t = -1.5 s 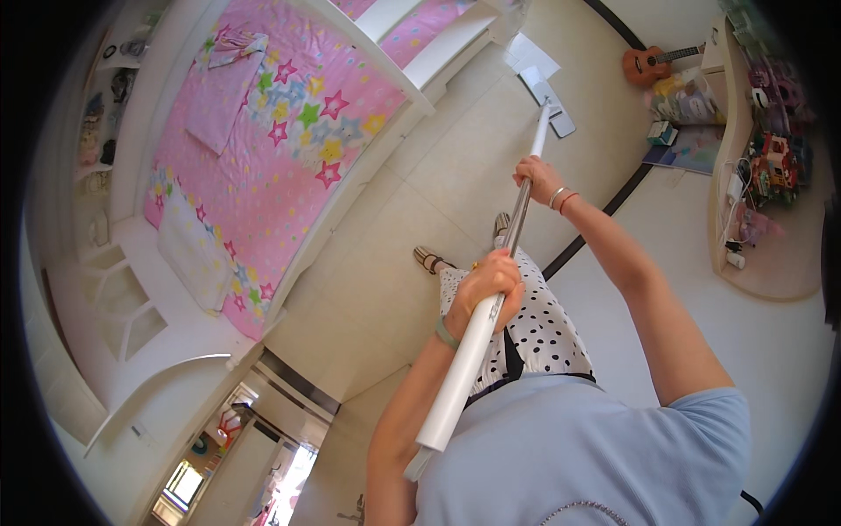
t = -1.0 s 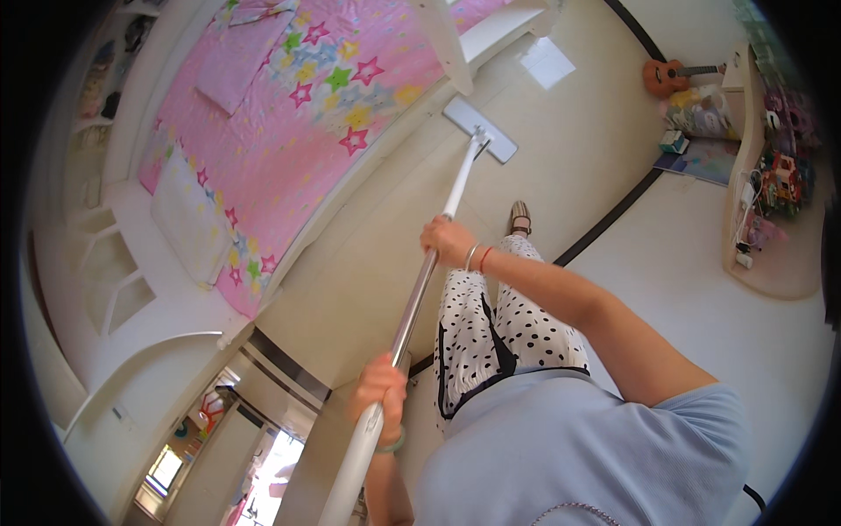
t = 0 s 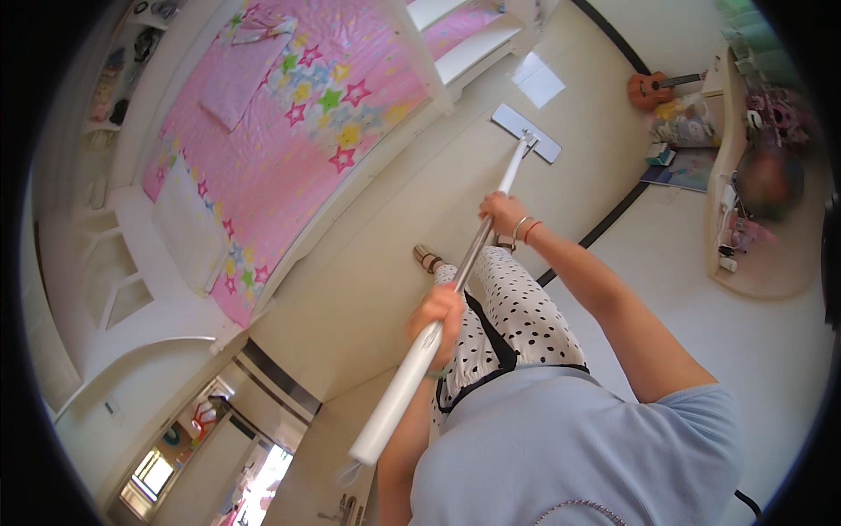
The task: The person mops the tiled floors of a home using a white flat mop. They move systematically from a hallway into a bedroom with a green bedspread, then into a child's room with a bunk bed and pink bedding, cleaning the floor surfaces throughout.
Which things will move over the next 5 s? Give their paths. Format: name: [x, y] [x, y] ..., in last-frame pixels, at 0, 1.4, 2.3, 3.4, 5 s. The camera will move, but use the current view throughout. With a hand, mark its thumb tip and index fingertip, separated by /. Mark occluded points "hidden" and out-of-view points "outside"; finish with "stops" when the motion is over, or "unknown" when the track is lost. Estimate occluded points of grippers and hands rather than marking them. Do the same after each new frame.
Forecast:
white flat mop: [484, 233] [582, 320] [618, 282] [476, 236] [619, 58]
left hand: [464, 308]/[458, 318] [554, 385]/[539, 396] [603, 330]/[577, 326] [451, 332]/[436, 339] [655, 74]/[654, 66]

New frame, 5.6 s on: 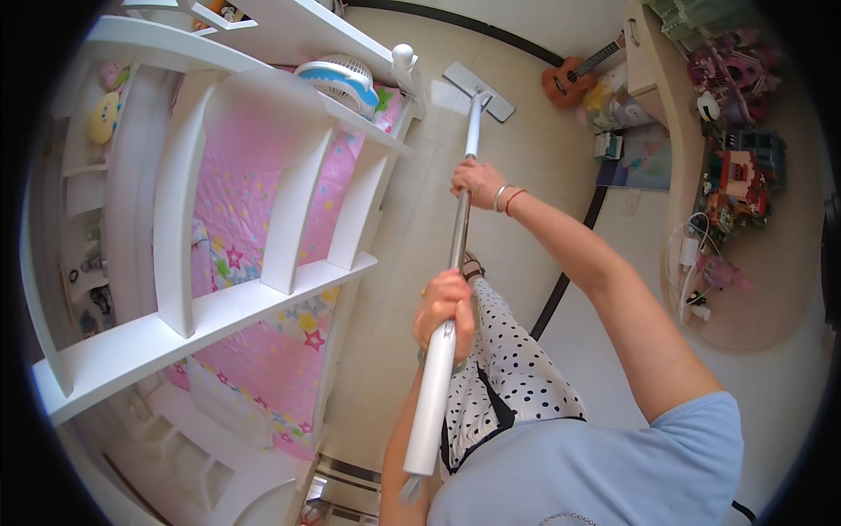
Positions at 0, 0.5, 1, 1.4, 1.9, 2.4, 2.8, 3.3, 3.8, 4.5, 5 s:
white flat mop: [464, 208] [424, 381] [394, 487] [403, 464] [419, 402] [397, 495] [390, 482] [466, 354] [444, 414] [368, 470] [479, 372]
left hand: [460, 300]/[461, 310] [412, 480]/[413, 484] outside outside [410, 476]/[411, 482] outside outside [451, 433]/[448, 439] [424, 490]/[422, 493] outside [453, 444]/[452, 448]
right hand: [464, 195]/[459, 195] [428, 353]/[422, 352] [399, 470]/[400, 466] [413, 436]/[411, 435] [430, 359]/[426, 356] [400, 476]/[400, 472] [398, 459]/[398, 456] [469, 311]/[470, 310] [445, 380]/[442, 378] [373, 452]/[374, 447] [478, 338]/[476, 336]

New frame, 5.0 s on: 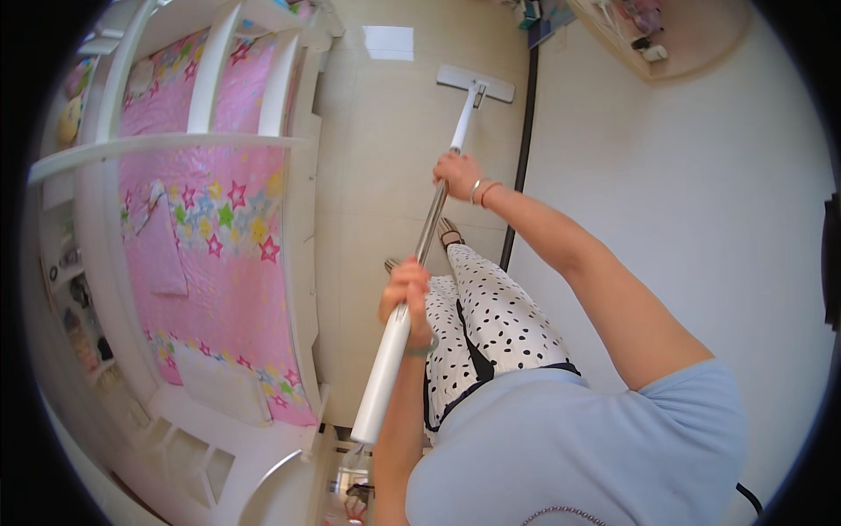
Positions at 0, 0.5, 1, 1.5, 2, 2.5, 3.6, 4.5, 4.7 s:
white flat mop: [439, 200] [477, 196] [438, 360] [357, 437] [452, 427] [510, 400] [418, 443] [397, 450] [420, 436]
left hand: [410, 289]/[412, 297] [470, 283]/[470, 292] [409, 455]/[407, 466] outside outside [492, 496]/[485, 501] [394, 521]/outside outside [417, 503]/[412, 510]
right hand: [440, 186]/[437, 185] [464, 181]/[464, 180] [428, 316]/[431, 317] [344, 401]/[352, 397] [428, 372]/[435, 373] [486, 348]/[489, 351] [405, 391]/[409, 397] [391, 394]/[398, 396] [417, 384]/[424, 384]

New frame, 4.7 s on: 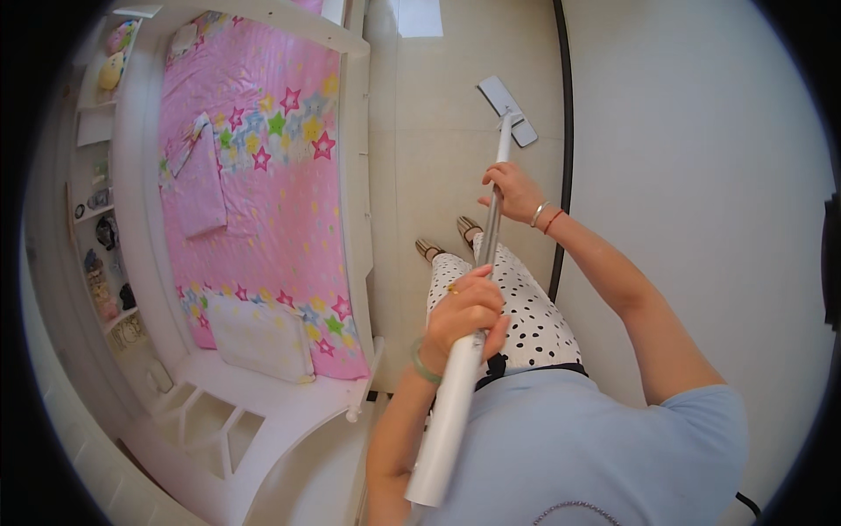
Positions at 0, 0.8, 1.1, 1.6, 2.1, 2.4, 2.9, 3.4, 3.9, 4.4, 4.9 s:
white flat mop: [494, 217] [380, 353] [392, 415] [395, 412] [412, 262] [411, 320] [394, 432] [402, 366] [405, 303] [394, 433] [394, 383]
left hand: [501, 313]/[492, 325] [374, 446]/[373, 453] [376, 494]/[379, 499] [380, 497]/[384, 495] [405, 342]/[402, 354] [404, 405]/[401, 415] [380, 508]/[384, 511] [393, 454]/[391, 455] [399, 388]/[397, 398] [382, 509]/[384, 512] [376, 475]/[380, 473]
right hand: [483, 193]/[491, 189] [394, 326]/[391, 322] [406, 391]/[403, 387] [410, 387]/[409, 383] [425, 226]/[421, 224] [424, 288]/[420, 287] [406, 412]/[407, 409] [418, 334]/[416, 332] [420, 272]/[417, 270] [405, 411]/[405, 407] [412, 353]/[410, 351]

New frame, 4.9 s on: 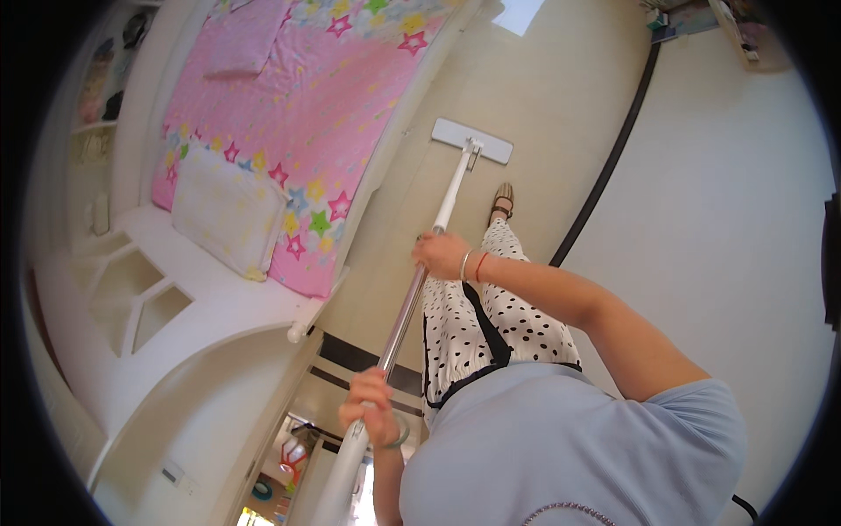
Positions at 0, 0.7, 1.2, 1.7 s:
white flat mop: [417, 283] [560, 182] [458, 293] [367, 349]
left hand: [375, 410]/[374, 408] [566, 243]/[559, 253] [422, 384]/[413, 393] [353, 467]/[340, 474]
right hand: [428, 265]/[425, 263] [542, 167]/[548, 168] [455, 267]/[458, 267] [362, 321]/[372, 320]

